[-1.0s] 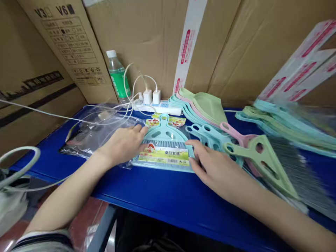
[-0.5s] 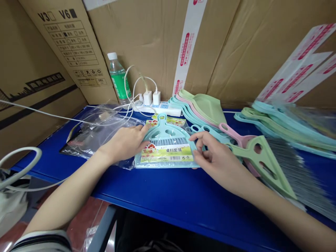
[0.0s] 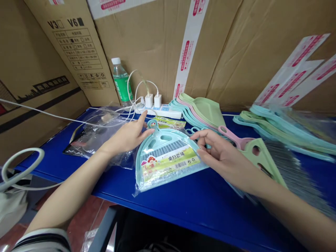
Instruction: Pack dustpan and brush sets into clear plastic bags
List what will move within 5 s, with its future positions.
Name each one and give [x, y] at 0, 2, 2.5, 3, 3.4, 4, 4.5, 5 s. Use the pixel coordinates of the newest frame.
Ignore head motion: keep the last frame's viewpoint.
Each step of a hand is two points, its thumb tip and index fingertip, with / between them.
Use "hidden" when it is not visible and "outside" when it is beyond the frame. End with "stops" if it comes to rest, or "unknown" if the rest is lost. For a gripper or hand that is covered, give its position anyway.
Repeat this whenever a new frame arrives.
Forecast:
bagged blue dustpan and brush set: [167, 155] hidden hidden hidden outside stops
green hand brush with grey bristles: [270, 167] [270, 167] [270, 167] [270, 167] [270, 167] [244, 152] [243, 142] [249, 139]
left hand: [153, 130]/[150, 113] [162, 130]/[160, 136] [168, 141]/[166, 144] [170, 148]/[170, 151] [167, 148]/[169, 152] [167, 147]/[171, 152] [195, 121]/[202, 118] [202, 113]/[201, 118]

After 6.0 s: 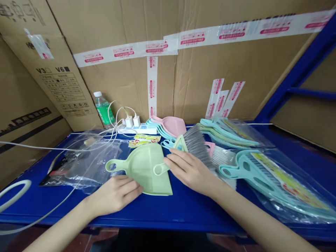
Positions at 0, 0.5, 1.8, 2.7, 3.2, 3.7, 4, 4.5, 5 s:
green dustpan: [146, 168] [146, 181] [146, 181] [150, 181] stops
green hand brush with grey bristles: [188, 148] [167, 159] [145, 175] stops
left hand: [138, 190]/[143, 191] [129, 172]/[132, 170] [131, 166]/[121, 173] [134, 166]/[126, 175] [134, 165]/[133, 177] [135, 166]/[133, 176] [135, 167]/[134, 175] [135, 169]/[135, 175] [135, 170]/[133, 178]
right hand: [173, 164]/[163, 162] [149, 172]/[146, 171] [139, 194]/[131, 167] [137, 194]/[135, 164] [137, 191]/[134, 165] unknown

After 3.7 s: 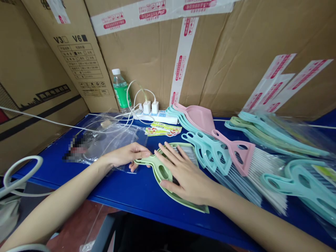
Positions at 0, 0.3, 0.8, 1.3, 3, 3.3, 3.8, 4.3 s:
green hand brush with grey bristles: [169, 170] [169, 170] [169, 170] [169, 171] [174, 176] stops
yellow-green paper label: hidden hidden hidden hidden [175, 128] [174, 128] [171, 132] [176, 149]

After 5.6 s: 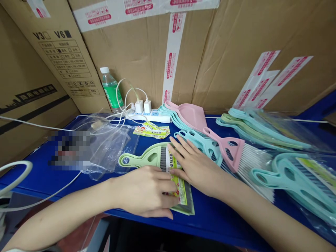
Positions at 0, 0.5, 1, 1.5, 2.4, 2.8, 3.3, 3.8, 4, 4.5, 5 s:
green dustpan: [165, 175] [165, 175] [165, 175] [163, 175] [160, 174] [160, 166] [159, 167] [162, 162] [166, 154] [179, 155] [175, 163]
green hand brush with grey bristles: [158, 162] [158, 162] [158, 162] [159, 168] [157, 166] [156, 160] [156, 162] [157, 157] [161, 149] [174, 149] [170, 157]
yellow-green paper label: [177, 175] [176, 174] [175, 174] [173, 171] [170, 169] [171, 161] [171, 165] [171, 159] [175, 152] [187, 152] [184, 160]
left hand: [176, 221]/[175, 202] [171, 211]/[172, 200] [169, 208]/[168, 200] [146, 174]/[151, 155] [132, 162]/[136, 157] [131, 157]/[136, 151] [132, 159]/[136, 152] [137, 158]/[138, 148] [131, 136]/[126, 132] unknown
right hand: [166, 168]/[164, 146] [166, 166]/[162, 148] [162, 166]/[163, 145] [172, 155]/[165, 140] [178, 144]/[169, 132] [175, 147]/[171, 127] [174, 150]/[176, 125] [170, 150]/[166, 131] [175, 142]/[170, 130] [187, 141]/[184, 128] [183, 148]/[179, 134]

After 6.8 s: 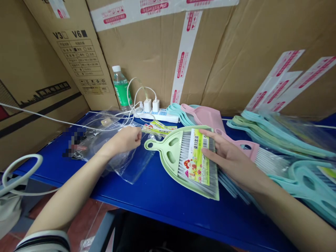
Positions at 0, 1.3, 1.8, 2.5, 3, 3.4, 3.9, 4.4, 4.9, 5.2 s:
green dustpan: [188, 160] [176, 165] [176, 166] [177, 164] [177, 165] [177, 165] [178, 166] [175, 168] [168, 165] [161, 162]
green hand brush with grey bristles: [182, 154] [172, 159] [171, 160] [173, 158] [172, 158] [172, 158] [173, 159] [170, 162] [164, 159] [158, 157]
yellow-green paper label: [197, 157] [186, 164] [186, 164] [188, 162] [188, 163] [188, 163] [188, 164] [184, 166] [176, 164] [170, 162]
clear plastic bag: [126, 155] [132, 164] [138, 168] [146, 163] [150, 163] [154, 163] stops
left hand: [134, 141]/[138, 142] [148, 140]/[146, 146] [156, 139]/[157, 137] [131, 137]/[133, 143] [138, 141]/[140, 145] [134, 147]/[133, 152] [138, 149]/[136, 151] [138, 149]/[131, 154] [131, 145]/[124, 151] [126, 142]/[120, 148]
right hand: [199, 144]/[191, 130] [188, 151]/[185, 141] [187, 152]/[183, 141] [191, 149]/[184, 138] [189, 150]/[186, 138] [187, 151]/[183, 140] [186, 153]/[183, 142] [186, 152]/[179, 145] [186, 157]/[180, 145] [187, 159]/[181, 146]

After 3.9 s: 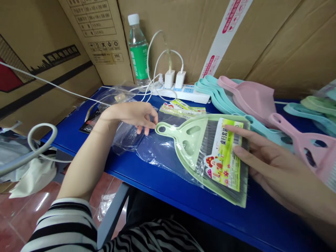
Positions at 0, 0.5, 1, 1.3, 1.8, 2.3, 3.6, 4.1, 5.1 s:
green dustpan: [208, 154] [204, 156] [193, 152] [183, 147] [179, 147] [174, 146] [175, 149] [179, 153] [175, 155]
green hand brush with grey bristles: [201, 146] [197, 148] [188, 144] [179, 141] [175, 140] [170, 140] [172, 143] [175, 146] [172, 148]
yellow-green paper label: [225, 155] [218, 156] [206, 152] [195, 148] [191, 148] [184, 146] [185, 151] [189, 156] [185, 157]
clear plastic bag: [181, 148] [182, 150] [179, 148] [175, 147] [173, 148] [172, 148] [176, 155] [180, 160] [177, 161]
left hand: [156, 130]/[153, 131] [156, 129]/[148, 134] [148, 124]/[140, 130] [142, 120]/[135, 126] [148, 116]/[153, 123] [140, 117]/[146, 126] [162, 117]/[161, 124] [166, 119]/[164, 127] [157, 118]/[157, 126]
right hand: [229, 140]/[218, 126] [231, 139]/[211, 129] [229, 145]/[211, 129] [229, 148]/[212, 131] [213, 164]/[207, 135] [212, 169]/[203, 144] [219, 164]/[204, 157] [223, 159]/[202, 146] [217, 162]/[205, 143]

